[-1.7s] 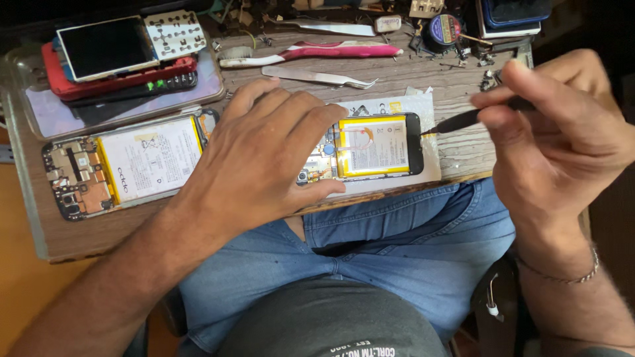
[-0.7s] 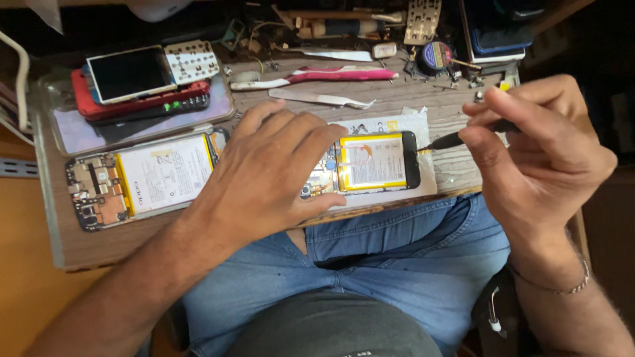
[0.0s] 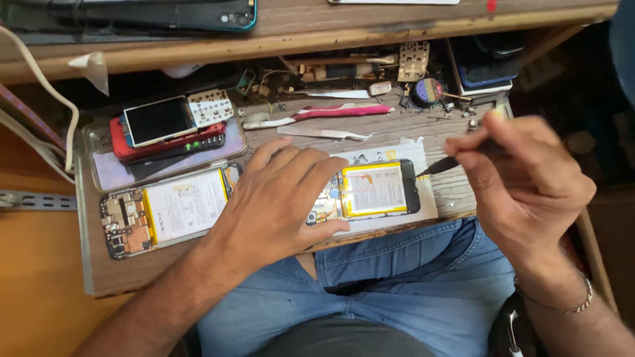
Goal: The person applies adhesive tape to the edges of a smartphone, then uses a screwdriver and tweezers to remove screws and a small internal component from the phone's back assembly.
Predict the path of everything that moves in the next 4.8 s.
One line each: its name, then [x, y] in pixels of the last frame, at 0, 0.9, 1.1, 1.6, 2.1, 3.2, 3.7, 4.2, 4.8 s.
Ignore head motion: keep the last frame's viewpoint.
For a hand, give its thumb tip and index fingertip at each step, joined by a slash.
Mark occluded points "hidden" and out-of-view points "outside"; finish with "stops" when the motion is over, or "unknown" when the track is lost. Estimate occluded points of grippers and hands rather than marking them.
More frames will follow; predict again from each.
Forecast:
black precision screwdriver: [454, 161] [458, 163] [470, 151] [461, 139] [459, 138] [446, 139] [450, 131] [446, 143] [448, 137]
left hand: [341, 230]/[340, 164] [343, 227]/[339, 159] [342, 225]/[339, 159] [339, 225]/[338, 158] [339, 226]/[339, 159] [339, 225]/[335, 159] [337, 223]/[336, 153] stops
right hand: [462, 153]/[492, 108] [446, 168]/[480, 119] [468, 154]/[518, 107] [465, 137]/[511, 93] [464, 138]/[508, 94] [452, 132]/[461, 96] [456, 128]/[472, 87] [446, 135]/[464, 104] [445, 134]/[472, 92]

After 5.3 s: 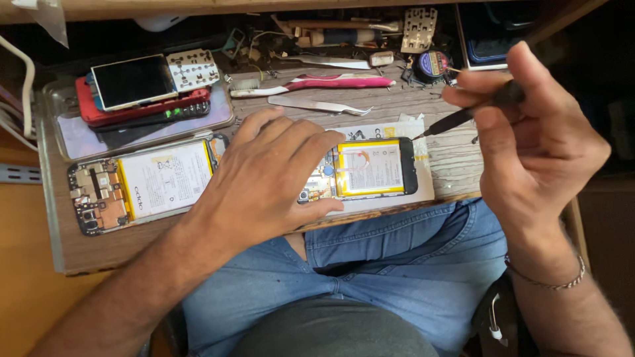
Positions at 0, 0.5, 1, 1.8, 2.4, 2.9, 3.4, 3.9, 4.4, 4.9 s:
black precision screwdriver: [468, 113] [493, 108] hidden hidden hidden hidden hidden hidden hidden hidden
left hand: [336, 213]/[336, 139] [339, 209]/[338, 140] [339, 210]/[340, 140] [340, 209]/[338, 139] [341, 209]/[340, 140] [342, 208]/[342, 137] [352, 203]/[358, 125] [355, 176]/[346, 115] [341, 203]/[342, 136] [342, 206]/[340, 138]
right hand: [478, 114]/[512, 63] [504, 102]/[520, 76] [418, 144]/[419, 135] [481, 122]/[484, 119] [462, 120]/[466, 113] [425, 163]/[434, 155] [438, 153]/[451, 149] [436, 150]/[451, 138] [459, 129]/[473, 128] [469, 121]/[478, 116]

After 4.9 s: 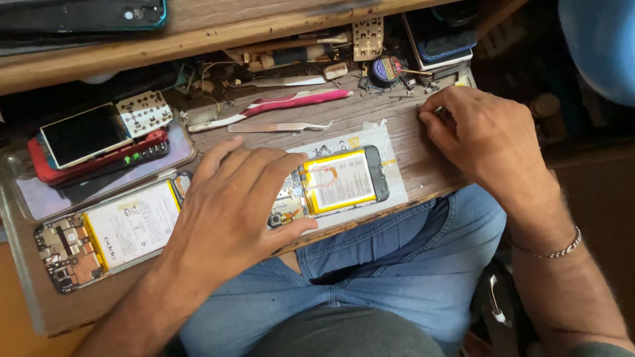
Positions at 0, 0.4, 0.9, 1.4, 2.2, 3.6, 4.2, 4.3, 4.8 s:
black precision screwdriver: hidden hidden hidden [490, 162] hidden [507, 146] [519, 144] [519, 142] [525, 135]
small black plastic speaker cover: [377, 173] [377, 173] [377, 173] [369, 170] [361, 177] [382, 142] [379, 137] stops
right hand: [426, 118]/[434, 111] [430, 119]/[437, 112] [392, 183]/[396, 168] [385, 175]/[399, 166] [384, 175]/[392, 162] [406, 139]/[417, 130] [418, 134]/[423, 127] [420, 133]/[427, 128] [422, 125]/[439, 124]

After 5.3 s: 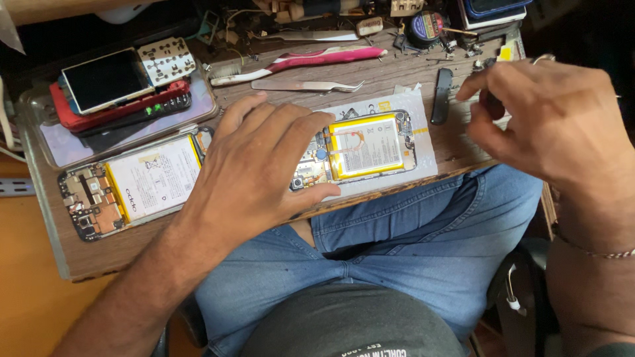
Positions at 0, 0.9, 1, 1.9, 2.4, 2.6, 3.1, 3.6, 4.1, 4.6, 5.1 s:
opened smartphone with yellow-edged battery and orange flex cable: [348, 150] [348, 150] [348, 150] [348, 150] [348, 150] [348, 150] [348, 150] [348, 150] [348, 150] [348, 150] [362, 137]
black precision screwdriver: [572, 124] [506, 177] [511, 140] [347, 63] [337, 55] stops
left hand: [336, 196]/[324, 119] [332, 197]/[316, 122] [332, 199]/[317, 122] [327, 190]/[317, 116] [327, 190]/[308, 104] [325, 194]/[292, 80] [327, 192]/[265, 61] [334, 187]/[257, 63] [332, 185]/[270, 61] [334, 193]/[305, 67] [344, 192]/[349, 82]
right hand: [477, 107]/[480, 92] [501, 219]/[479, 199] [499, 192]/[491, 173] [362, 74]/[366, 58] [417, 105]/[426, 87] [368, 141]/[371, 122] [332, 146]/[326, 126] [327, 159]/[319, 130] [337, 153]/[333, 132] [416, 129]/[420, 88] [415, 148]/[430, 121]

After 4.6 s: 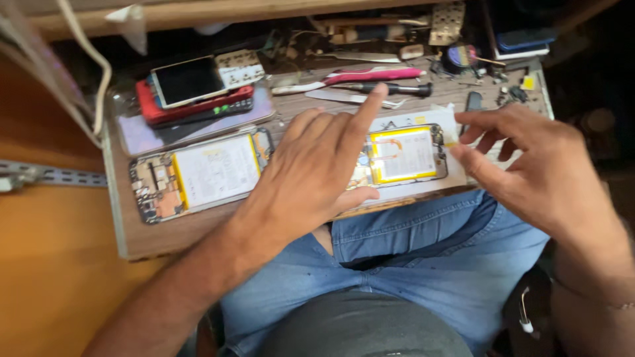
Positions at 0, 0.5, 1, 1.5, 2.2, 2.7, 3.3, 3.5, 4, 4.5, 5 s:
opened smartphone with yellow-edged battery and orange flex cable: [387, 159] [397, 158] [433, 187] outside outside outside outside outside outside outside outside
left hand: [374, 200]/[375, 85] [385, 200]/[409, 100] [458, 293]/[450, 185] outside outside outside outside outside outside outside outside
right hand: [454, 150]/[460, 116] [450, 169]/[463, 147] [536, 200]/[544, 143] outside outside outside/[403, 345] outside/[394, 338] outside/[394, 338] outside outside outside

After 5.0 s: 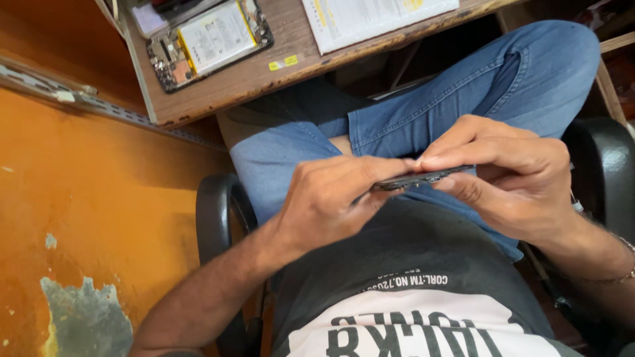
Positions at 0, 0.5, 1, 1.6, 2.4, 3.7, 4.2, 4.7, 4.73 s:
opened smartphone with yellow-edged battery and orange flex cable: [422, 179] [415, 172] [394, 171] [405, 179] [400, 166] [399, 197] [408, 200] stops
left hand: [394, 188]/[403, 164] [377, 166]/[399, 146] [390, 174]/[388, 153] [380, 164]/[396, 178] [382, 150]/[397, 171] [407, 185]/[410, 155] [414, 192]/[418, 152] [418, 197]/[419, 163] [419, 197]/[419, 164]
right hand: [441, 182]/[432, 160] [434, 176]/[426, 158] [429, 152]/[417, 136] [441, 149]/[429, 134] [438, 140]/[423, 130] [428, 169]/[425, 128] [424, 166]/[431, 149] [430, 172]/[430, 159] [430, 172]/[430, 159]

